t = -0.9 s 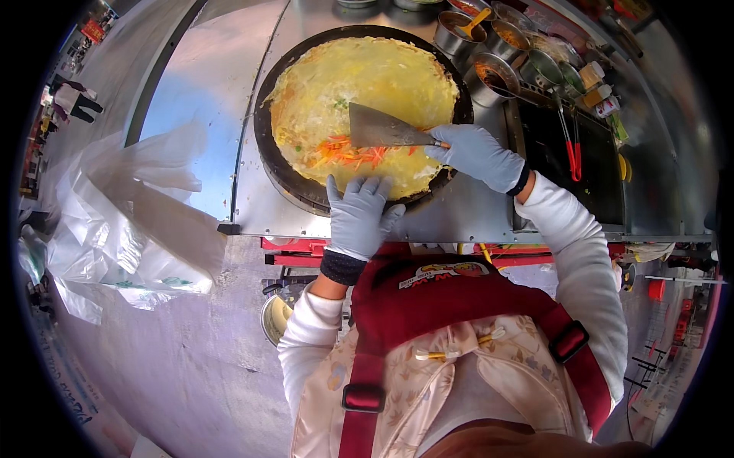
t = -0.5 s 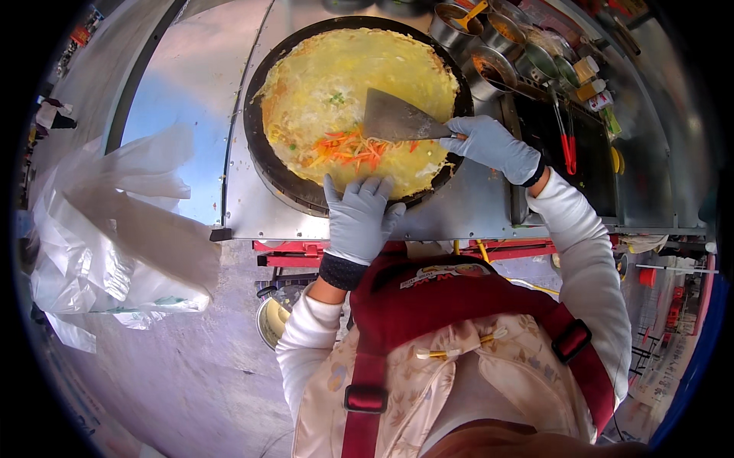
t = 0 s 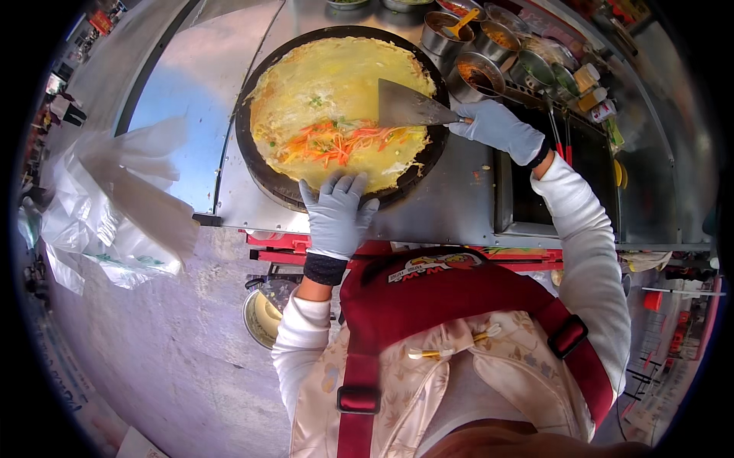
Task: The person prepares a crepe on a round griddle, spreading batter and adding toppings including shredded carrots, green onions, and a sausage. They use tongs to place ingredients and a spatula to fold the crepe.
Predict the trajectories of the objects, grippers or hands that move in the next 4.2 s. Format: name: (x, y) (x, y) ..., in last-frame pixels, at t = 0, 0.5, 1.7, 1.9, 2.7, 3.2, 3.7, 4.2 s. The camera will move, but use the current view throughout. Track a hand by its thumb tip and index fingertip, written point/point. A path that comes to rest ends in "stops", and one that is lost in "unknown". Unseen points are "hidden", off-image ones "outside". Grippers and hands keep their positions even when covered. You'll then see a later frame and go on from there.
metal spatula with wooden handle: (413, 109) (422, 84) (473, 166) (475, 167) (472, 184) stops
left hand: (371, 202)/(363, 173) (253, 216)/(241, 203) (251, 213)/(245, 207) (250, 208)/(244, 203) (402, 298)/(404, 288) (391, 317)/(396, 300) (391, 328)/(387, 322) (363, 321)/(356, 308)
right hand: (452, 128)/(458, 117) (450, 125)/(446, 123) (456, 204)/(452, 203) (458, 214)/(460, 200) (441, 258)/(429, 249) (421, 290)/(411, 278) (415, 320)/(407, 303) (434, 278)/(424, 268)

